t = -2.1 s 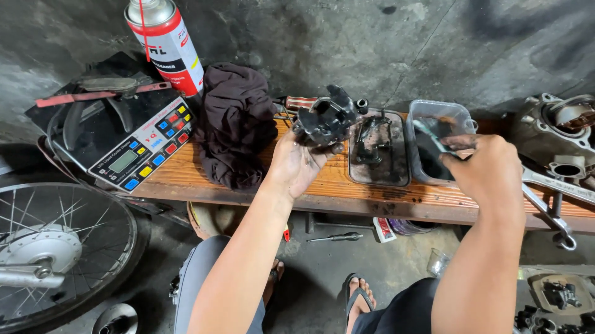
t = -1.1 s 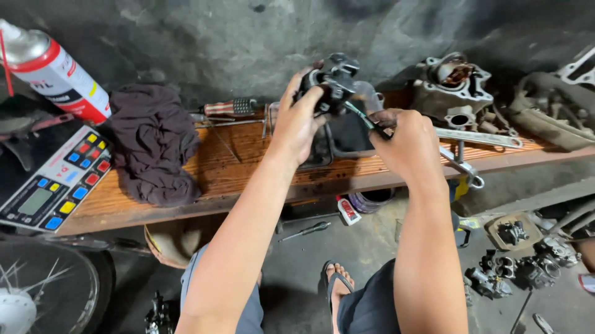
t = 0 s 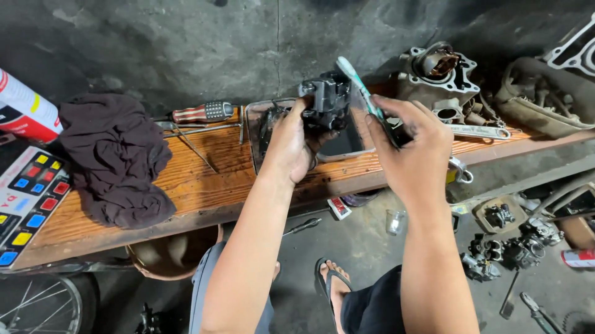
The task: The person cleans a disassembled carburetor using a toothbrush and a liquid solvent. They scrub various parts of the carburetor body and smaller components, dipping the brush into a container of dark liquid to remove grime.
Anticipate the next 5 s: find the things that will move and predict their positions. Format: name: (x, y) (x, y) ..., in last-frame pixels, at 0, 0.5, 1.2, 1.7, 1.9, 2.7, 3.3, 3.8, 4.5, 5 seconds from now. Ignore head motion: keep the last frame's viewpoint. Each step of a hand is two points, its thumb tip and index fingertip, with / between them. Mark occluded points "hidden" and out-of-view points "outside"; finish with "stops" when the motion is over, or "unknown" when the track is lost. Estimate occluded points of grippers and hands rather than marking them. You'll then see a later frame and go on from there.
black carburetor body: (325, 102) (316, 96) (320, 105) (323, 97) (322, 97) (326, 105) (323, 104) (311, 97) stops
green and white toothbrush: (370, 104) (367, 102) (365, 103) (374, 115) (347, 134) (370, 92) (361, 92) (376, 97) (367, 108) (366, 115)
left hand: (314, 91)/(319, 103) (311, 95)/(309, 93) (319, 103)/(312, 96) (323, 101)/(311, 78) (322, 104)/(308, 81) (314, 115)/(318, 90) (317, 115)/(315, 86) (314, 112)/(301, 79) stops
right hand: (372, 115)/(372, 104) (371, 117)/(368, 104) (369, 116)/(367, 100) (383, 129)/(381, 112) (355, 141)/(350, 134) (376, 107)/(373, 88) (368, 108)/(366, 87) (382, 110)/(381, 92) (374, 121)/(371, 105) (376, 133)/(374, 113)

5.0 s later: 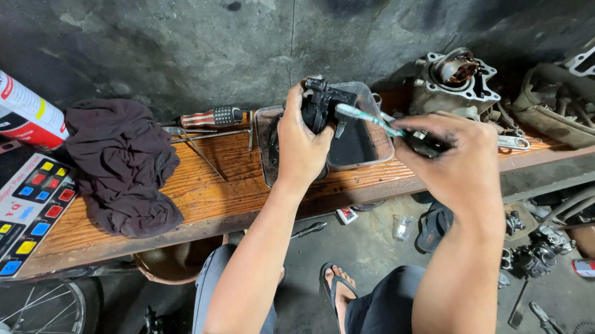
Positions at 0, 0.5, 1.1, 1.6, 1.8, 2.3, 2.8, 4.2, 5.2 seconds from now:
black carburetor body: (325, 106) (323, 106) (329, 105) (330, 105) (335, 105) (339, 105) (339, 105) (346, 109) (341, 106)
green and white toothbrush: (385, 124) (387, 122) (367, 141) (405, 105) (384, 116) (360, 111) (372, 123) (376, 105) (399, 104)
left hand: (330, 123)/(316, 81) (334, 117)/(312, 83) (333, 118)/(299, 94) (352, 124)/(328, 82) (356, 126)/(333, 80) (357, 127)/(329, 73) (365, 126)/(332, 78) (371, 130)/(341, 81) (360, 125)/(330, 80)
right hand: (394, 143)/(393, 123) (398, 142)/(396, 121) (373, 151)/(366, 142) (417, 124)/(408, 98) (392, 132)/(386, 107) (360, 134)/(362, 107) (379, 147)/(376, 119) (378, 123)/(377, 103) (401, 123)/(400, 101)

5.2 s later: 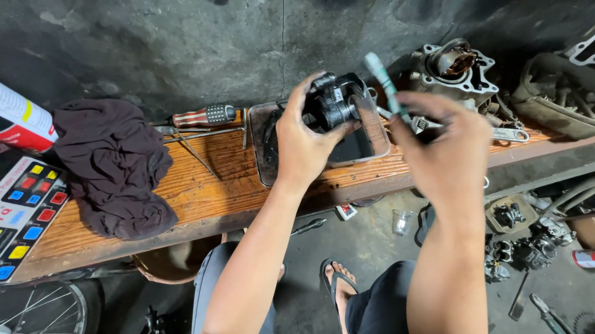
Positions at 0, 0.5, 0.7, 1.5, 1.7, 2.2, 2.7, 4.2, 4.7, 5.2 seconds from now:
black carburetor body: (335, 102) (338, 103) (337, 101) (344, 112) (346, 110) (344, 111) (347, 109) (342, 112) (349, 112) (335, 93)
green and white toothbrush: (393, 99) (367, 139) (370, 139) (387, 106) (392, 96) (394, 95) (391, 95) (390, 97) (384, 96) (386, 119)
left hand: (354, 121)/(322, 75) (349, 111)/(319, 84) (348, 110)/(322, 78) (353, 118)/(351, 94) (349, 119)/(337, 94) (349, 117)/(346, 97) (358, 118)/(356, 98) (365, 132)/(326, 79) (371, 136)/(336, 81) (321, 83)/(305, 87)
right hand: (395, 118)/(394, 96) (369, 148)/(374, 139) (372, 151)/(366, 140) (398, 116)/(394, 104) (403, 108)/(400, 94) (406, 106)/(403, 96) (399, 104)/(397, 94) (396, 107)/(394, 96) (390, 108)/(389, 94) (392, 131)/(391, 121)

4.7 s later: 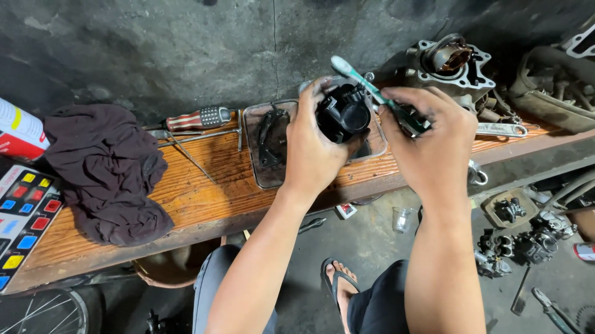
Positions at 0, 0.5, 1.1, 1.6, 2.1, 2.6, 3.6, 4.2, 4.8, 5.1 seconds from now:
black carburetor body: (343, 111) (328, 92) (325, 94) (327, 96) (328, 98) (337, 95) (329, 102) (342, 106) stops
green and white toothbrush: (377, 95) (382, 117) (378, 112) (375, 112) (385, 102) (383, 95) (387, 98) (392, 98) (393, 80) (384, 83)
left hand: (366, 135)/(329, 80) (313, 83)/(298, 87) (296, 86)/(317, 88) (299, 93)/(305, 82) (313, 95)/(315, 74) (316, 97)/(321, 76) (348, 112)/(313, 71) (369, 123)/(339, 82) (362, 125)/(322, 79) (359, 121)/(329, 82)
right hand: (385, 106)/(382, 92) (387, 129)/(386, 119) (382, 125)/(381, 110) (387, 140)/(382, 108) (393, 125)/(390, 97) (392, 115)/(386, 89) (397, 115)/(393, 96) (405, 118)/(400, 94) (367, 112)/(374, 104) (344, 130)/(369, 111)

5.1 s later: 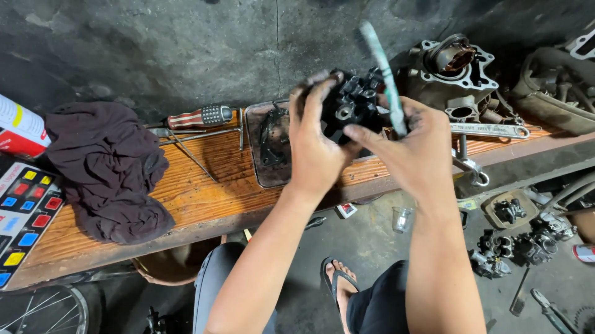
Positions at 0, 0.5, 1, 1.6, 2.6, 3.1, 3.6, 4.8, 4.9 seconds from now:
black carburetor body: (349, 104) (341, 106) (334, 97) stops
green and white toothbrush: (389, 83) (384, 88) (368, 133) (400, 101) (385, 97) (374, 102) (376, 102) (379, 89) (387, 91)
left hand: (363, 122)/(333, 81) (350, 132)/(330, 70) (352, 121)/(317, 69) (349, 121)/(316, 72) (354, 124)/(318, 72) (351, 121)/(317, 71) (347, 121)/(318, 71) (355, 124)/(322, 75) (354, 123)/(318, 76)
right hand: (348, 130)/(373, 111) (356, 131)/(367, 101) (374, 140)/(377, 133) (410, 124)/(408, 100) (391, 111)/(391, 90) (380, 116)/(380, 99) (386, 117)/(387, 101) (382, 106)/(385, 88) (390, 105)/(395, 88)

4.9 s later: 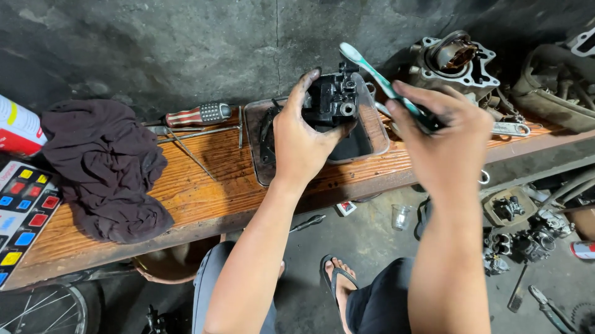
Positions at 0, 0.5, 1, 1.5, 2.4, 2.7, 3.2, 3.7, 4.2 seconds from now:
green and white toothbrush: (387, 88) (402, 79) (365, 137) (406, 102) (391, 113) (377, 102) (392, 115) (373, 102) (385, 116)
right hand: (390, 102)/(395, 85) (404, 95)/(410, 76) (367, 144)/(364, 132) (416, 120)/(416, 102) (406, 127)/(405, 107) (385, 119)/(387, 101) (406, 131)/(407, 114) (381, 118)/(385, 105) (394, 136)/(398, 120)

